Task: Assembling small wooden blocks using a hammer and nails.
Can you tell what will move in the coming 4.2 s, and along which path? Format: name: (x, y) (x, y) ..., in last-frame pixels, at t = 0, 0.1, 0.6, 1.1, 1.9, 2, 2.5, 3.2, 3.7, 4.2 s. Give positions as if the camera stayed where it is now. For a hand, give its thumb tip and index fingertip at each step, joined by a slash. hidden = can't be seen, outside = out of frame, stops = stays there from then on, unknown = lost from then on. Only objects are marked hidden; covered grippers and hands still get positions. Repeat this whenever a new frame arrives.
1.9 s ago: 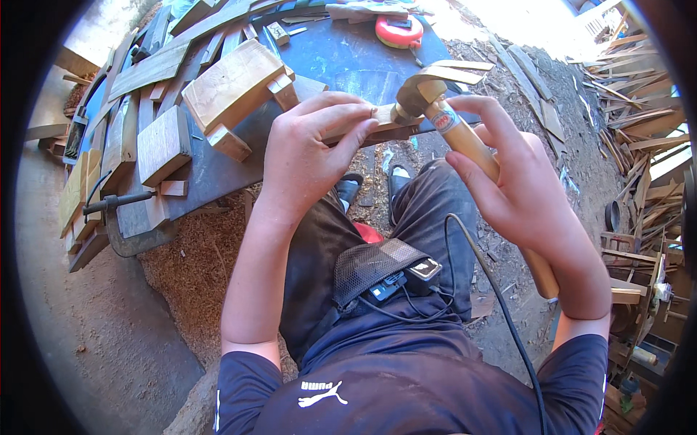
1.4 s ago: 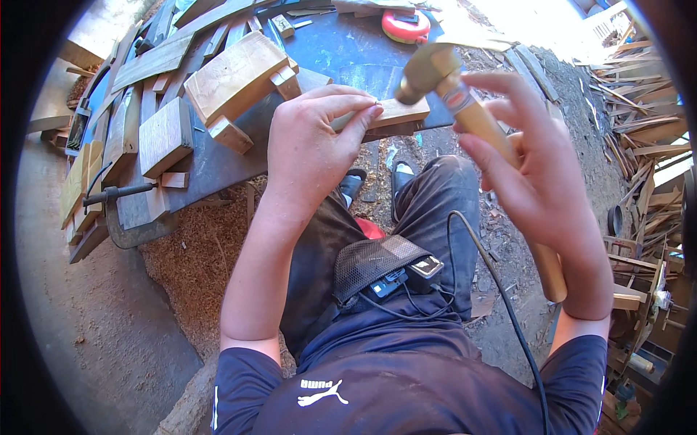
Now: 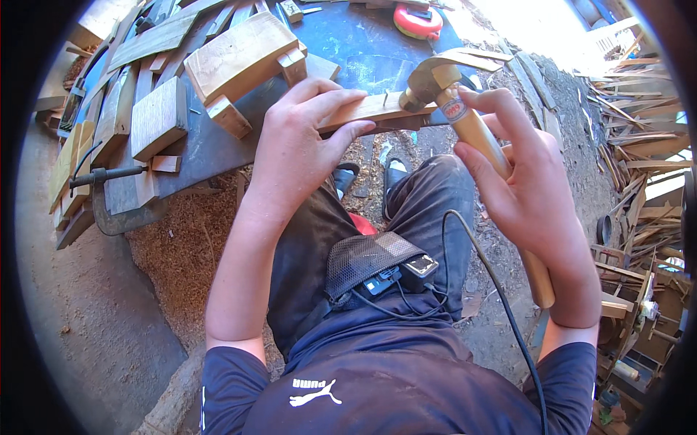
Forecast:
claw hammer with wooden handle: (484, 152) (492, 139) (521, 122) (527, 117) (496, 151) (501, 146) (485, 144) (603, 163) (525, 103) (475, 131)
narrow wooden strip: (376, 108) (381, 108) (381, 106) (392, 104) (391, 108) (395, 105) (387, 111) (389, 100) (386, 103) (383, 126)
left hand: (367, 125)/(361, 88) (366, 128)/(360, 91) (369, 123)/(364, 90) (375, 122)/(368, 91) (382, 134)/(375, 97) (384, 136)/(379, 97) (382, 138)/(377, 99) (384, 127)/(373, 97) (380, 131)/(365, 105) (383, 156)/(363, 126)
right hand: (465, 144)/(465, 97) (474, 138)/(478, 89) (505, 110)/(517, 59) (506, 110)/(518, 52) (478, 135)/(490, 93) (481, 137)/(492, 97) (465, 135)/(471, 90) (565, 117)/(586, 68) (486, 90)/(510, 34) (455, 130)/(465, 81)

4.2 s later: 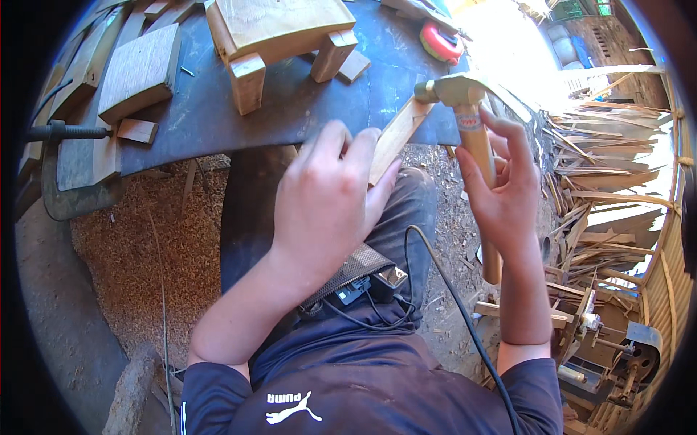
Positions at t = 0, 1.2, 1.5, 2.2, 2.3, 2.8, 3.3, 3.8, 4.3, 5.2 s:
claw hammer with wooden handle: (477, 158) (474, 176) (520, 156) (529, 155) (583, 170) (485, 168) (548, 169) (497, 177) (456, 198) (489, 152)
narrow wooden strip: (396, 136) (405, 128) (402, 125) (391, 126) (395, 125) (379, 132) (400, 122) (384, 127) (388, 110) (377, 101)
left hand: (388, 165)/(375, 132) (401, 156)/(390, 119) (394, 148)/(384, 119) (387, 147)/(379, 122) (390, 145)/(382, 119) (385, 145)/(379, 119) (391, 146)/(384, 116) (385, 145)/(377, 119) (376, 112)/(356, 129) (361, 123)/(346, 98)
right hand: (459, 153)/(479, 111) (439, 197)/(438, 181) (523, 138)/(508, 115) (533, 148)/(538, 101) (578, 161)/(591, 112) (481, 167)/(490, 134) (519, 169)/(533, 136) (483, 176)/(496, 149) (452, 188)/(457, 162) (479, 143)/(496, 104)

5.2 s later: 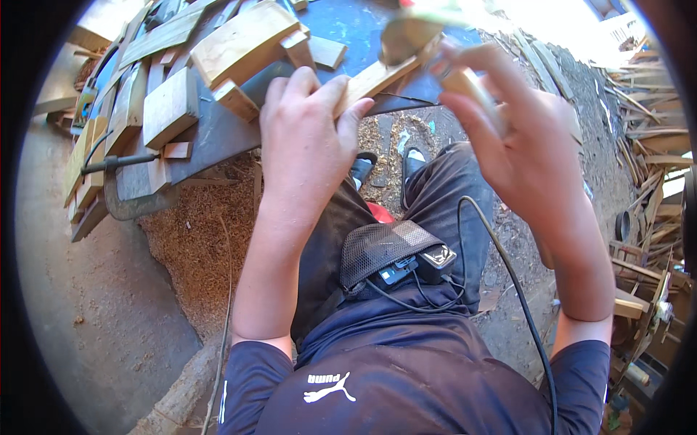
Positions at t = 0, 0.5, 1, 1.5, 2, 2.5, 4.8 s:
claw hammer with wooden handle: (474, 98) (502, 75) (510, 83) (472, 112) (506, 122) (481, 150) (467, 158)
narrow wooden strip: (370, 82) (391, 81) (385, 74) (371, 91) (366, 74) (363, 73) (373, 73)
left hand: (360, 105)/(340, 87) (381, 111)/(359, 107) (368, 105)/(347, 89) (365, 109)/(346, 100) (352, 96)/(335, 95) (322, 84)/(324, 96) (327, 88)/(323, 107)
right hand: (457, 91)/(460, 41) (502, 75)/(497, 41) (472, 62)/(477, 15) (447, 100)/(445, 64) (479, 120)/(482, 70) (464, 137)/(468, 108) (457, 113)/(457, 80)

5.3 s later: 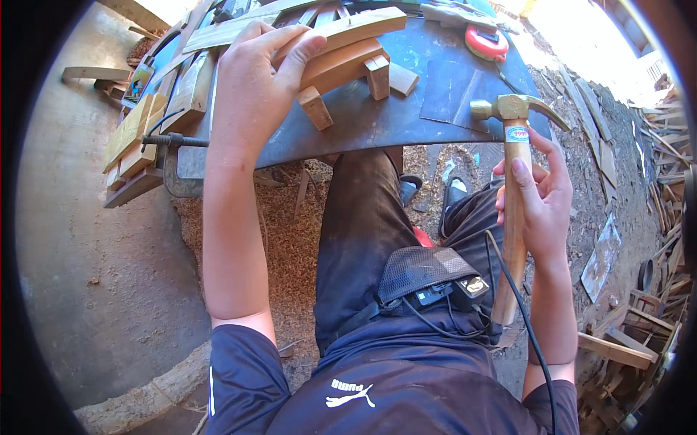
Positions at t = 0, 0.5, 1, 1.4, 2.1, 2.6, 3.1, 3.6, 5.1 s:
narrow wooden strip: (346, 30) (351, 29) (350, 29) (353, 27) (352, 28) (349, 26) (347, 28) (348, 18) (365, 22)
left hand: (322, 41)/(303, 30) (321, 42)/(308, 32) (315, 43)/(305, 34) (319, 46)/(307, 34) (320, 44)/(309, 37) (319, 44)/(305, 40) (303, 18)/(333, 7) (347, 35)/outside (329, 39)/(329, 22)

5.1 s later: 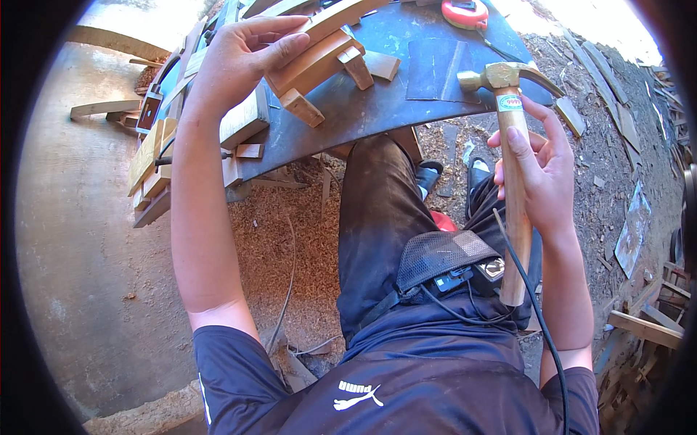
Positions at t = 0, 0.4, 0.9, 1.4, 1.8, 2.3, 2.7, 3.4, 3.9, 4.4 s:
claw hammer with wooden handle: (513, 158) (514, 158) (515, 159) (499, 68) (423, 29) (415, 26) (423, 19) (514, 106) (540, 139) (550, 158)
narrow wooden strip: (335, 18) (334, 20) (331, 23) (336, 21) (332, 24) (328, 28) (331, 27) (341, 27) (331, 26) (323, 31)
left hand: (304, 43)/(304, 26) (305, 43)/(302, 25) (304, 47)/(303, 27) (309, 49)/(302, 29) (323, 44)/(310, 25) (322, 46)/(311, 27) (321, 45)/(312, 28) (304, 35)/(282, 44) (294, 39)/(288, 55) (281, 39)/(301, 53)

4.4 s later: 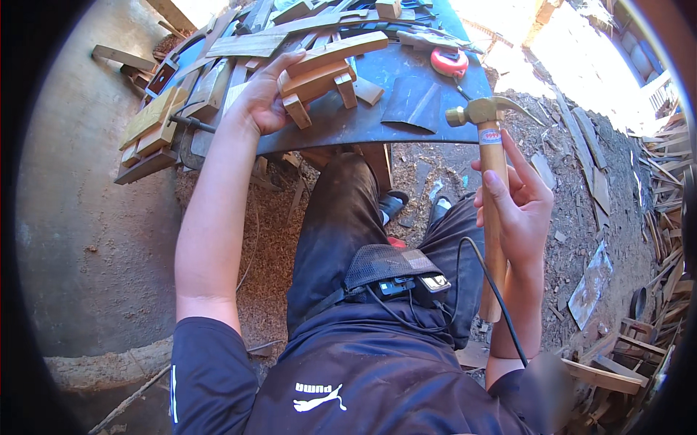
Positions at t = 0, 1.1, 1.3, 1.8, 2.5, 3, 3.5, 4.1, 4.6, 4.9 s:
claw hammer with wooden handle: (493, 185) (365, 70) (351, 62) hidden hidden hidden hidden (379, 61) stops
narrow wooden strip: (335, 53) (63, 189) (69, 199) (86, 218) (103, 185) (111, 180) (110, 175) (107, 158) (138, 110) (145, 115)
small wooden stool with legs: (318, 85) (91, 192) (97, 202) (109, 220) (115, 200) (122, 198) (120, 191) (126, 175) (143, 143) (159, 141)
thick curved wooden block: (209, 91) (209, 91) (209, 91) (209, 91) (223, 106) (216, 110) (198, 104) (255, 56) (272, 28) (272, 28)
square wooden block: (235, 100) (235, 100) (235, 100) (235, 100) (235, 100) (235, 100) (235, 100) (235, 100) (235, 100) (252, 103)
left hand: (302, 51)/(313, 67) (68, 228)/(78, 193) (71, 237)/(85, 207) (86, 252)/(95, 225) (88, 235)/(109, 206) (92, 234)/(112, 205) (91, 227)/(109, 198) (85, 211)/(107, 175) (92, 182)/(121, 145) (99, 172)/(135, 136)
right hand: (488, 173)/(500, 132) (400, 89)/(364, 67) (367, 50)/(350, 51) (243, 107)/(195, 87) (246, 94)/(219, 83) (223, 114)/(226, 90) (192, 94)/(204, 79) (273, 60)/(268, 27) (274, 86)/(271, 49) (282, 129)/(279, 83)

